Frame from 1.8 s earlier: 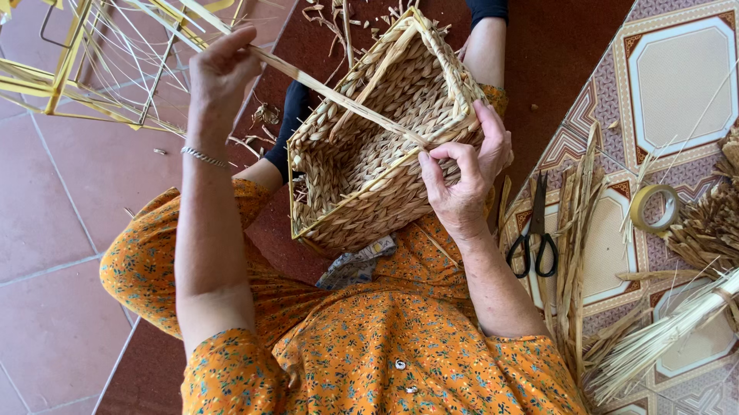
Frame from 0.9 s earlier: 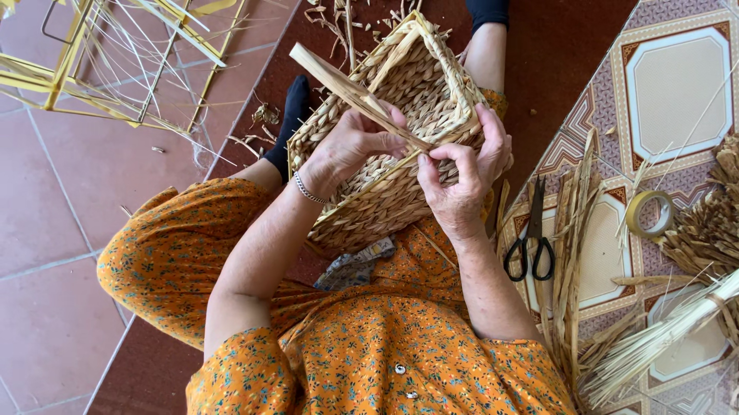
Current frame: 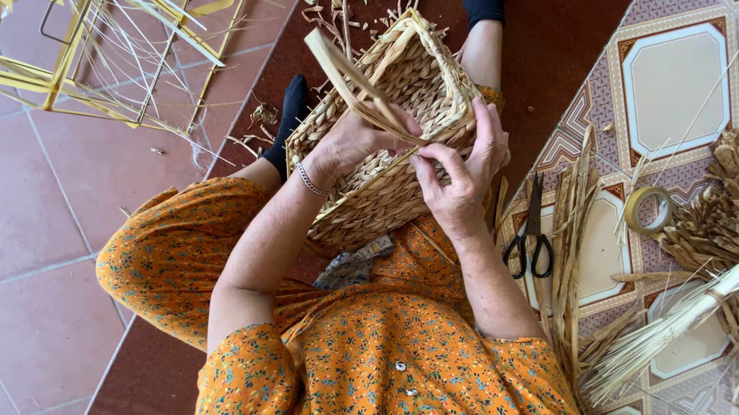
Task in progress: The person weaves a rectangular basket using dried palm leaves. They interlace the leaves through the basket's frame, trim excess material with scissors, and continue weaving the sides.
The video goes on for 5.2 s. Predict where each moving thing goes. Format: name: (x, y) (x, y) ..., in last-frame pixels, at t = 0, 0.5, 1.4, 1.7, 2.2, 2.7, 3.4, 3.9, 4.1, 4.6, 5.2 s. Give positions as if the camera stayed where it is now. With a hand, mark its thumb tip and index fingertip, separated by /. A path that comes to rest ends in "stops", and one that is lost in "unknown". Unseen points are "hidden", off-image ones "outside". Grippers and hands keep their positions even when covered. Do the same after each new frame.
long dried leaf strip: (329, 58) (438, 195) (437, 193) (443, 181) (442, 192) (453, 203) (327, 111) (327, 66) (325, 75) (331, 88) (351, 68)
left hand: (414, 145)/(417, 133) (410, 145)/(415, 135) (425, 140)/(412, 140) (409, 150)/(408, 141) (435, 171)/(414, 135) (410, 149)/(409, 127) (402, 130)/(403, 137) (321, 56)/(312, 51) (302, 50)/(274, 29) (280, 54)/(312, 75) (403, 140)/(406, 123)
right hand: (412, 155)/(426, 153) (467, 244)/(473, 246) (438, 193)/(443, 185) (442, 179)/(452, 185) (442, 195)/(450, 203) (455, 202)/(452, 212) (420, 140)/(444, 103) (418, 145)/(452, 101) (420, 151)/(457, 99) stops

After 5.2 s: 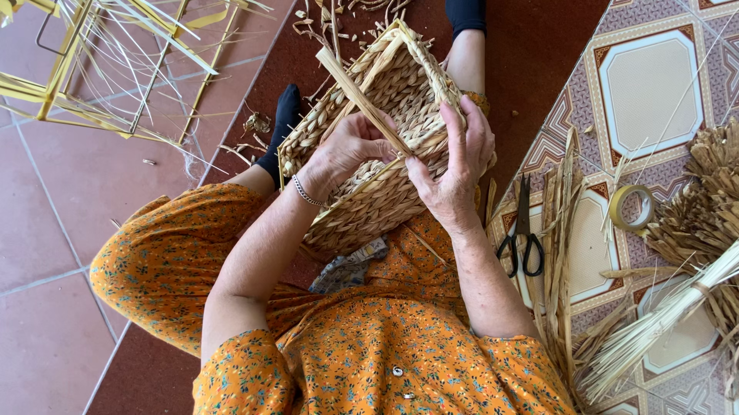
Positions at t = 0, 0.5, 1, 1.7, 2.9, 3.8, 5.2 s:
long dried leaf strip: (341, 75) (347, 75) (385, 101) (442, 212) (412, 207) (330, 157) (314, 84)
left hand: (394, 145)/(396, 128) (396, 148)/(404, 132) (394, 144)/(404, 132) (407, 147)/(406, 143) (409, 147)/(404, 142) (388, 132)/(389, 143) (262, 34)/(258, 30)
right hand: (414, 155)/(447, 104) (408, 154)/(445, 131) (414, 184)/(426, 190) (483, 279)/(485, 276) (407, 208)/(415, 219) (414, 147)/(439, 111) (397, 159)/(440, 112)

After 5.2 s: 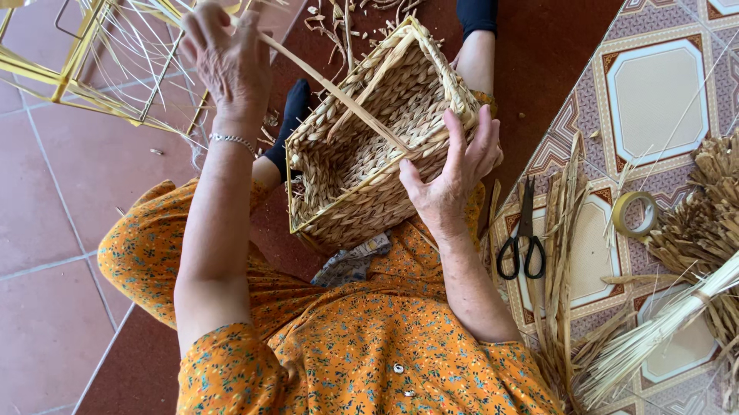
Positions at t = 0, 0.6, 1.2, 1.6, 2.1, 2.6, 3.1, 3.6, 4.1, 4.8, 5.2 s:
long dried leaf strip: (323, 81) (352, 84) (369, 76) (404, 168) (440, 222) (407, 202) (412, 235) (402, 239) (399, 236) (337, 98) (340, 96)
left hand: (274, 28)/(271, 24) (391, 142)/(391, 136) (395, 144)/(401, 124) (397, 147)/(405, 139) (399, 157)/(408, 140) (403, 163)/(405, 139) (398, 160)/(403, 149) (401, 161)/(410, 135) (396, 162)/(402, 134) (334, 94)/(322, 75) (303, 81)/(293, 48)
right hand: (404, 159)/(450, 114) (403, 159)/(448, 114) (398, 162)/(412, 161) (439, 219)/(444, 224) (478, 286)/(476, 284) (415, 217)/(419, 206) (405, 254)/(419, 267) (393, 267)/(412, 278) (388, 272)/(406, 279) (406, 164)/(467, 122) (407, 159)/(471, 120)

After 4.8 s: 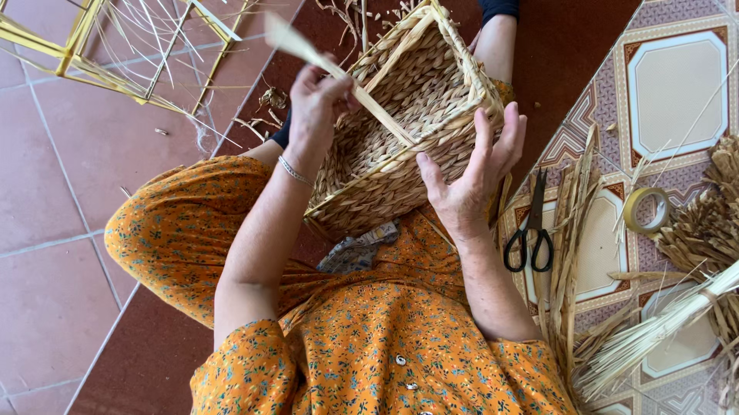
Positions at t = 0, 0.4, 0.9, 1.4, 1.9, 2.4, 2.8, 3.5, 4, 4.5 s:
long dried leaf strip: (346, 81) (350, 79) (372, 105) (366, 105) (381, 105) (375, 118) (415, 168) (434, 226) (415, 226) (352, 178)
left hand: (343, 77)/(331, 56) (311, 61)/(301, 25) (391, 119)/(396, 117) (406, 146)/(407, 123) (407, 144)/(413, 128) (404, 147)/(410, 139) (404, 152)/(412, 133) (420, 150)/(416, 145) (411, 160)/(417, 135) (396, 128)/(399, 122)
right hand: (418, 153)/(485, 111) (418, 149)/(489, 109) (416, 148)/(487, 110) (416, 149)/(485, 110) (408, 159)/(426, 162) (408, 160)/(421, 162) (448, 227)/(450, 234) (434, 221)/(438, 203) (410, 210)/(415, 216) (430, 158)/(454, 134)

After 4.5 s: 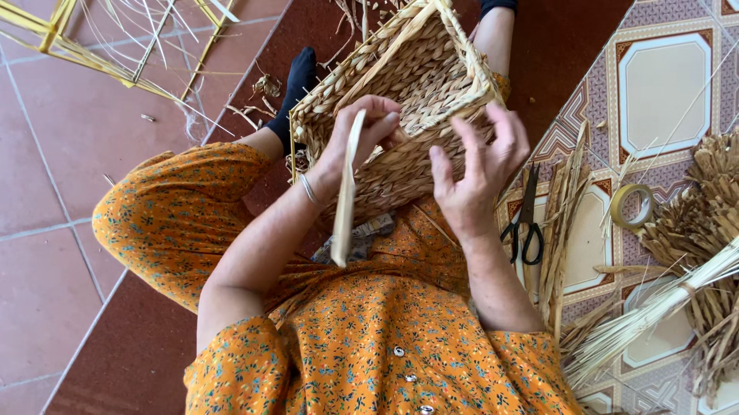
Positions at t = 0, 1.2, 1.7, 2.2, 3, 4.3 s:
long dried leaf strip: (349, 167) (357, 84) (376, 99) (392, 102) (406, 213) (409, 201)
left hand: (394, 117)/(397, 112) (329, 71)/(331, 81) (394, 132)/(397, 118) (401, 137)/(411, 121) (395, 147)/(401, 127) (409, 157)/(409, 137)
right hand: (429, 147)/(453, 123) (420, 166)/(406, 148) (419, 167)/(408, 150) (400, 155)/(415, 151) (418, 267)/(421, 265) (404, 205)/(409, 213)

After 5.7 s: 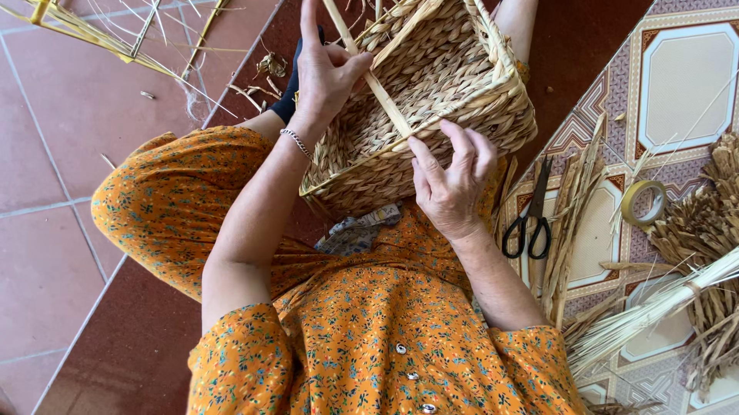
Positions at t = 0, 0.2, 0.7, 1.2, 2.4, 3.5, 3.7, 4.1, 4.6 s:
rectangular woven basket: (412, 104) (411, 105) (410, 105) (408, 107) (408, 109) (416, 108) (416, 104) (365, 107) (395, 93)
long dried leaf strip: (367, 71) (366, 69) (373, 96) (378, 102) (417, 187) (414, 200) (416, 193) (441, 124) (460, 153)
left hand: (363, 57)/outside (365, 75)/(361, 33) (377, 86)/(388, 102) (406, 130)/(408, 114) (394, 148)/(406, 132) (393, 153)/(399, 140) (395, 136)/(398, 123) (408, 100)/(409, 88) (423, 108)/(422, 84)
right hand: (415, 155)/(411, 140) (420, 153)/(411, 140) (423, 154)/(414, 138) (423, 156)/(416, 144) (444, 236)/(447, 242) (411, 194)/(422, 194) (425, 182)/(438, 176) (448, 137)/(450, 140) (457, 153)/(461, 164)

